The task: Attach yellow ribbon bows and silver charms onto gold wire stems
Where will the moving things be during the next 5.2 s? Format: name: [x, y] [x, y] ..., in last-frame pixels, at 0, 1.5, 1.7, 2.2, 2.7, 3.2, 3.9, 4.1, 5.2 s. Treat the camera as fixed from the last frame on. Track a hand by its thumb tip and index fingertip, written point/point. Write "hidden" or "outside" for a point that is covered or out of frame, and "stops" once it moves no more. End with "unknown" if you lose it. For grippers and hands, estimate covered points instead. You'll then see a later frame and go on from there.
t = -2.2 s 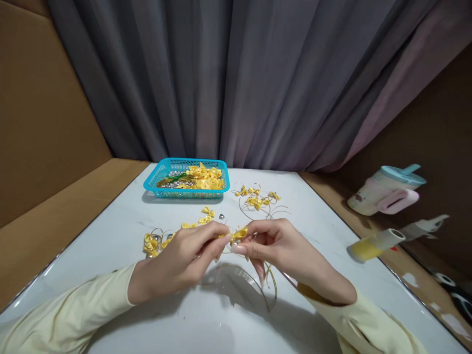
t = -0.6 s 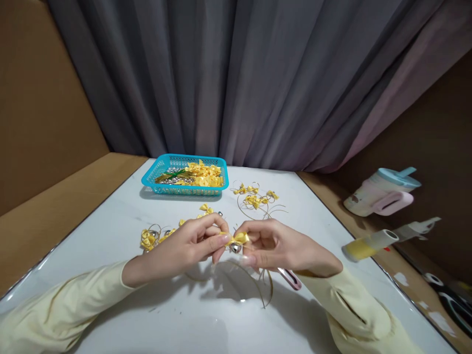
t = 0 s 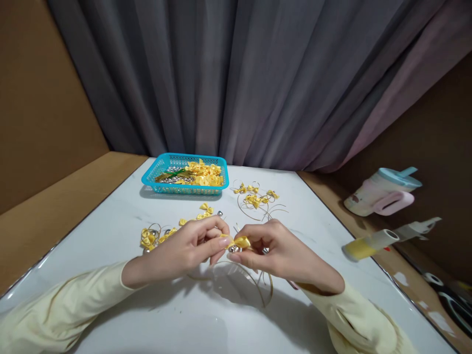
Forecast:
yellow bow with silver charm on gold wire: [240, 243] [225, 245] [226, 246] [224, 236] [227, 247] [232, 229] [226, 234] [226, 235] [214, 237]
left hand: [231, 237]/[228, 247] [220, 239]/[218, 249] [221, 240]/[219, 249] [221, 230]/[217, 243] [226, 239]/[218, 253] [219, 224]/[223, 227] [223, 231]/[227, 242] [224, 230]/[226, 241] [217, 240]/[227, 234]
right hand: [231, 257]/[243, 261] [216, 254]/[229, 265] [215, 254]/[230, 266] [219, 239]/[230, 249] [228, 247]/[235, 254] [226, 237]/[236, 251] [237, 255]/[236, 266] [242, 265]/[245, 277] [241, 233]/[241, 230]

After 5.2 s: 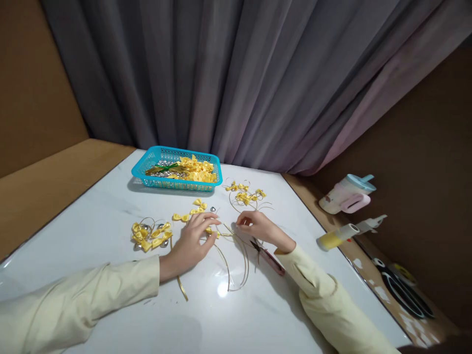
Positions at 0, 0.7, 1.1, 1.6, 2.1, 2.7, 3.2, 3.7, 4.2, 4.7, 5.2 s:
short gold twist tie: hidden [246, 229] [241, 220] [238, 225] [238, 231] [233, 237] [229, 236] [229, 241] [225, 265] [225, 245] [237, 223]
left hand: [215, 233]/[223, 227] [221, 263]/[242, 257] [222, 259]/[244, 256] [228, 260]/[239, 257] [217, 259]/[241, 256] [228, 239]/[227, 251] [225, 231]/[225, 240] [228, 241]/[222, 256] [227, 243]/[224, 257] [223, 235]/[217, 243] [233, 223]/[231, 227]
right hand: [234, 227]/[234, 224] [243, 221]/[244, 221] [239, 231]/[233, 228] [236, 233]/[231, 230] [236, 232]/[234, 232] [239, 226]/[237, 226] [236, 229]/[230, 225] [236, 243]/[227, 234] [230, 242]/[224, 240] [240, 246]/[234, 239] [241, 228]/[241, 240]

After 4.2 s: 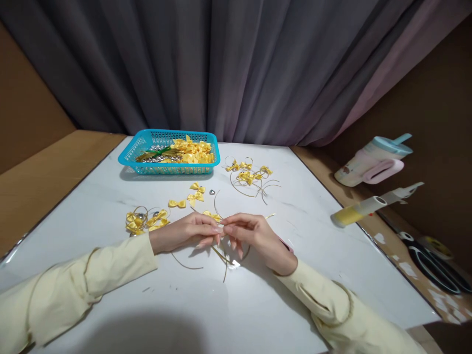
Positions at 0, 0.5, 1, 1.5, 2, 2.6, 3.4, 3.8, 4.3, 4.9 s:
short gold twist tie: [221, 253] [219, 232] [227, 208] [231, 232] [228, 234] [233, 227] [227, 224] [225, 217] stops
left hand: [222, 229]/[220, 243] [217, 221]/[212, 229] [221, 209]/[218, 214] [231, 231]/[230, 234] [227, 230]/[221, 244] [229, 230]/[219, 247] [228, 229]/[217, 245] [228, 216]/[218, 232] [213, 201]/[202, 205] [230, 219]/[225, 222]
right hand: [225, 228]/[219, 226] [234, 233]/[229, 224] [231, 214]/[233, 227] [234, 234]/[240, 248] [229, 236]/[228, 248] [232, 236]/[227, 244] [235, 225]/[228, 234] [238, 215]/[223, 225] [235, 210]/[233, 224] [234, 215]/[231, 225]

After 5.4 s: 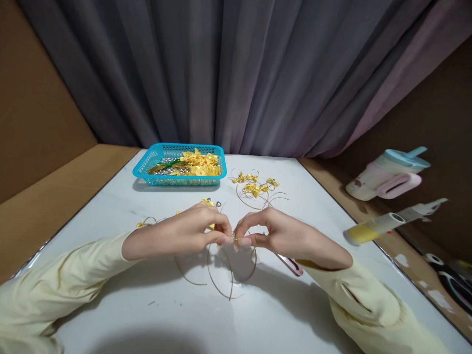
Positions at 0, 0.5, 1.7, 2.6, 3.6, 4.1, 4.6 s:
short gold twist tie: [235, 238] [237, 240] [234, 228] [232, 231] [234, 232] hidden hidden
yellow ribbon bow: hidden hidden [208, 214] [223, 221] [228, 231] [229, 235] [233, 228]
left hand: [230, 236]/[227, 246] [230, 237]/[227, 246] [218, 215]/[207, 224] [225, 227]/[221, 231] [221, 234]/[221, 239] [219, 236]/[217, 245] [231, 226]/[221, 241]
right hand: [239, 241]/[234, 245] [240, 243]/[234, 246] [250, 228]/[239, 236] [244, 228]/[237, 236] [242, 235]/[233, 242] [242, 233]/[229, 242] [246, 230]/[236, 236]

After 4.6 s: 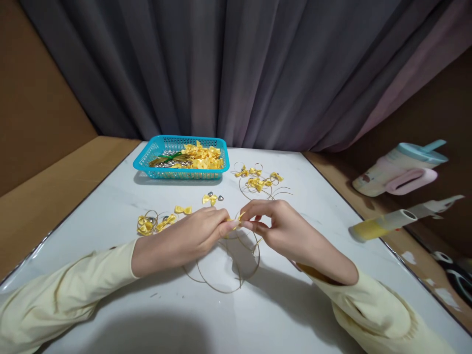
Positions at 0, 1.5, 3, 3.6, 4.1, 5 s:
yellow ribbon bow: [236, 222] [239, 225] [238, 234] [234, 230] [236, 235] [237, 233]
left hand: [234, 221]/[224, 236] [239, 225]/[239, 233] [235, 226]/[226, 245] [233, 221]/[227, 240] [234, 227]/[232, 244] [241, 237]/[237, 240]
right hand: [249, 225]/[238, 231] [260, 234]/[244, 235] [246, 208]/[245, 212] [273, 228]/[268, 232] [248, 232]/[245, 241] [251, 233]/[243, 240]

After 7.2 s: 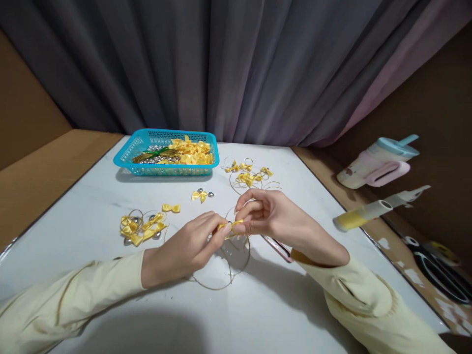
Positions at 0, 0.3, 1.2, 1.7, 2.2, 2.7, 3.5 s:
yellow bow with silver charm on gold wire: hidden hidden [216, 222] [214, 215] [212, 209] [208, 201] [211, 199]
yellow ribbon bow: [231, 225] [233, 226] [231, 237] [213, 225] [207, 227] stops
left hand: [225, 227]/[225, 239] [224, 228]/[225, 241] [222, 243]/[223, 253] [216, 221]/[211, 235] [207, 211]/[204, 223] [202, 206]/[203, 218] [202, 201]/[205, 217]
right hand: [233, 234]/[239, 214] [240, 221]/[236, 209] [239, 224]/[225, 231] [238, 222]/[215, 221] [215, 228]/[206, 219] [229, 209]/[230, 220] [228, 215]/[227, 222]

